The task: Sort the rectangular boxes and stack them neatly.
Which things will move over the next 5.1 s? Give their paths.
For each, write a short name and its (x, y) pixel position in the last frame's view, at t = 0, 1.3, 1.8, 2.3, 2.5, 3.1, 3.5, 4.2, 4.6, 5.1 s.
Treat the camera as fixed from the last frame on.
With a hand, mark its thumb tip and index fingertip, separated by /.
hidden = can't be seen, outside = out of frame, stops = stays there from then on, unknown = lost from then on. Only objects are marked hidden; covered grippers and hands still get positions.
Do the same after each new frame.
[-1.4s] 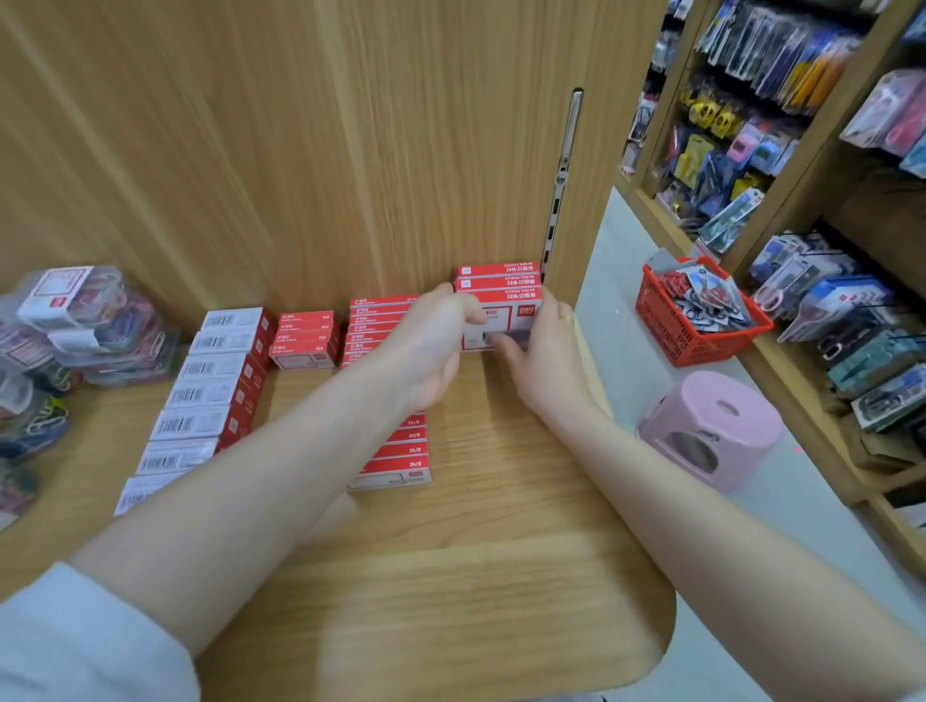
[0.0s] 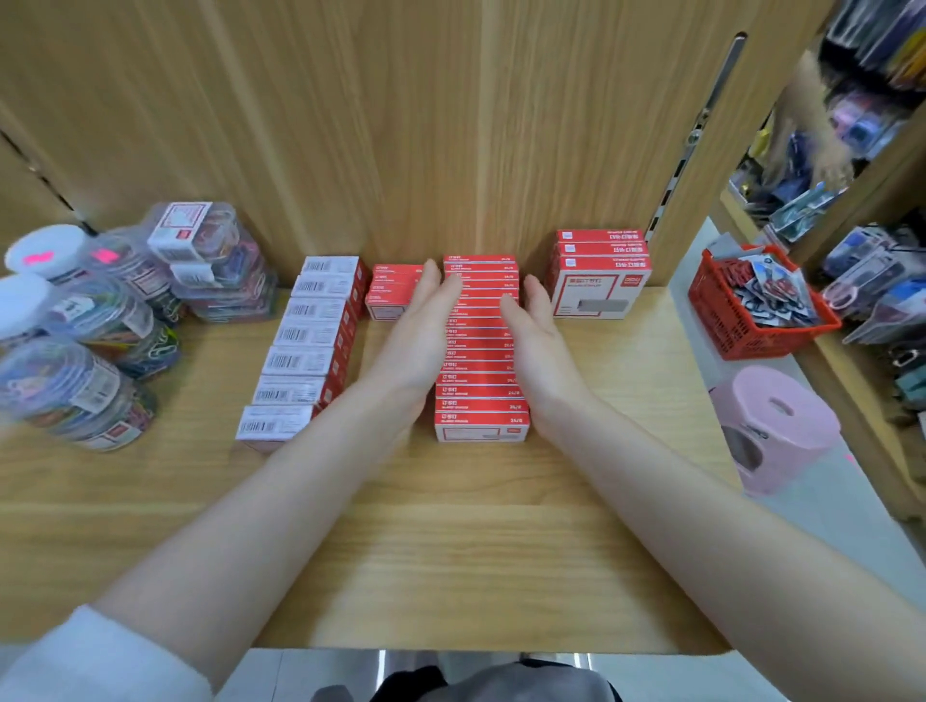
bunch of small red staple boxes: (392, 291) (392, 291) (392, 291) (392, 291) (392, 291) (392, 291) (391, 297) (397, 292) (422, 291) (422, 291)
right hand: (496, 289)/(519, 270) (508, 300)/(516, 287) (553, 280)/(544, 253) (604, 298)/(629, 238) (609, 302)/(629, 236) (579, 294)/(573, 215) (400, 314)/(403, 273) (405, 292)/(395, 266) (327, 268)/(358, 240) (323, 279)/(346, 265)

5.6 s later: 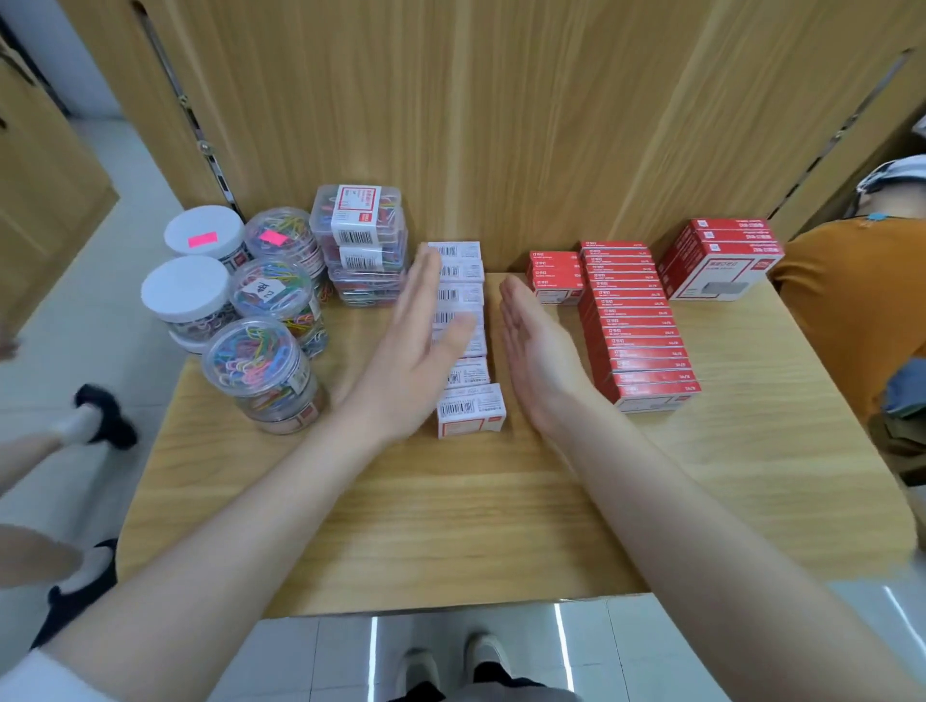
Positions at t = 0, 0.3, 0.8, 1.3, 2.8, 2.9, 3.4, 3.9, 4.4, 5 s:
long row of thin red staple boxes: (635, 321) (635, 321) (635, 321) (635, 321) (635, 321) (635, 321) (635, 321) (636, 330) (612, 344) (645, 327)
left hand: (479, 305)/(435, 244) (486, 447)/(460, 302) (491, 439)/(417, 294) (491, 429)/(419, 282) (484, 373)/(411, 316) (484, 439)/(410, 325) (481, 416)/(423, 319) (642, 320)/(609, 277) (678, 297)/(643, 242) (647, 286)/(611, 250)
right hand: (506, 293)/(507, 283) (483, 295)/(441, 304) (520, 279)/(493, 280) (494, 259)/(443, 281) (492, 317)/(477, 301) (505, 342)/(502, 313) (490, 347)/(471, 312) (742, 300)/(702, 277) (694, 288)/(729, 245) (761, 302)/(798, 244)

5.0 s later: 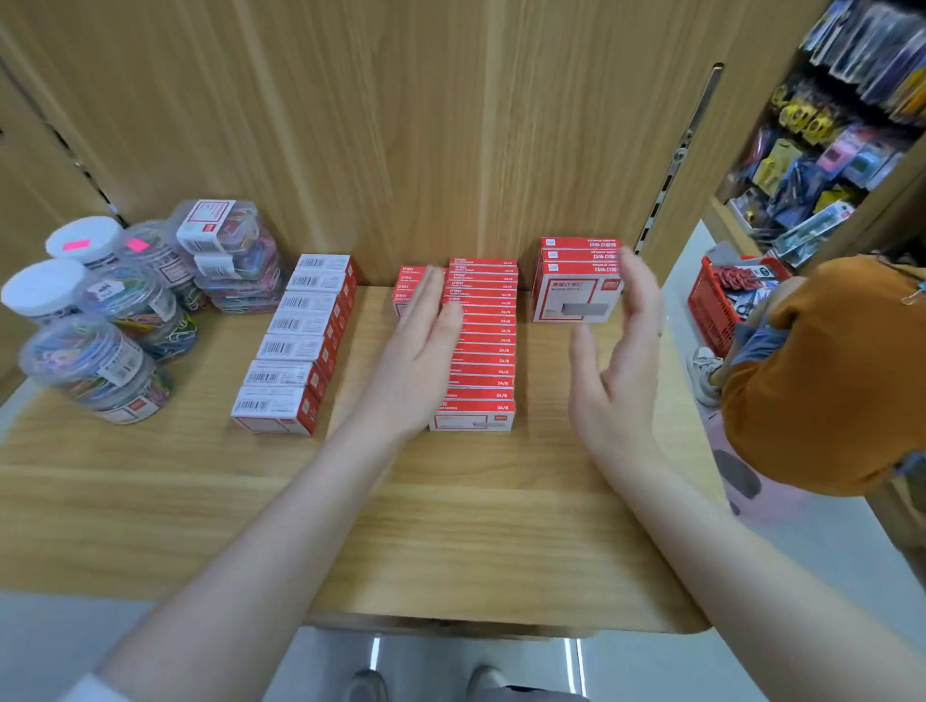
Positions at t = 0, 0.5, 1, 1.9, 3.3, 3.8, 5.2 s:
long row of thin red staple boxes: (480, 343) (478, 342) (478, 340) (420, 397) (478, 343) (478, 344) (492, 331)
bunch of small red staple boxes: (409, 288) (409, 288) (409, 288) (409, 288) (431, 295) (422, 294) (274, 377)
left hand: (456, 299)/(444, 264) (443, 338)/(445, 315) (442, 324)/(448, 309) (195, 485)/(191, 382) (424, 294)/(436, 256) (409, 294)/(423, 264) (120, 482)/(135, 381)
right hand: (582, 321)/(616, 262) (502, 344)/(514, 317) (502, 337)/(518, 308) (410, 450)/(453, 372) (485, 302)/(500, 276) (485, 316)/(498, 268) (276, 516)/(310, 421)

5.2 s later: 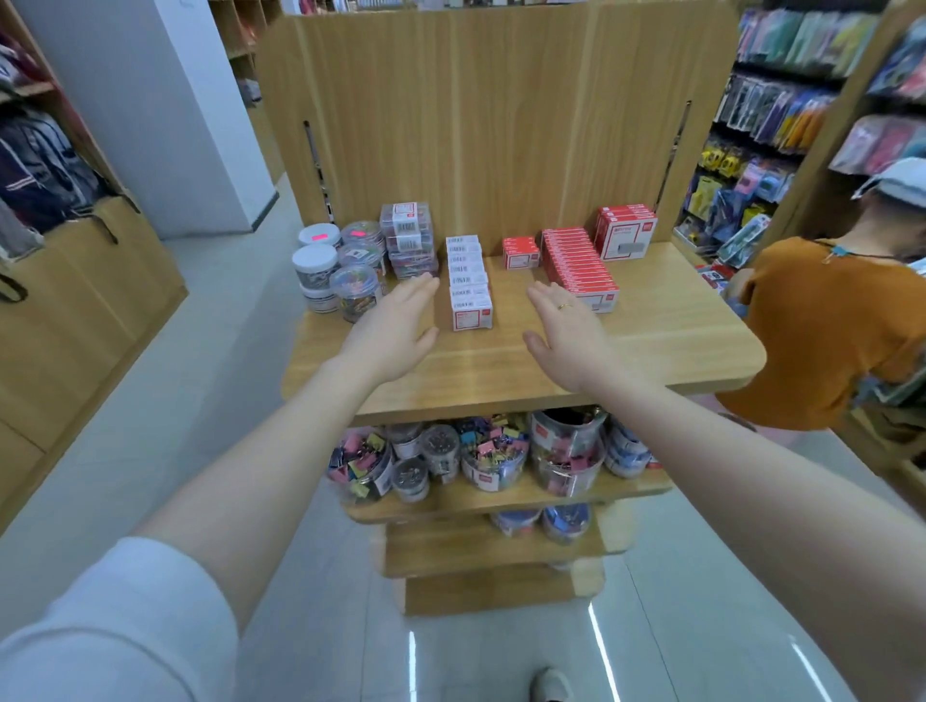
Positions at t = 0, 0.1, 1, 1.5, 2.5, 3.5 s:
left hand: (435, 324)/(435, 271) (436, 328)/(439, 278) (509, 223)/(529, 236) (507, 221)/(529, 229) (374, 318)/(342, 258) (380, 316)/(346, 280)
right hand: (526, 327)/(531, 281) (527, 339)/(534, 291) (518, 252)/(522, 241) (520, 251)/(523, 234) (404, 292)/(393, 267) (426, 226)/(421, 207)

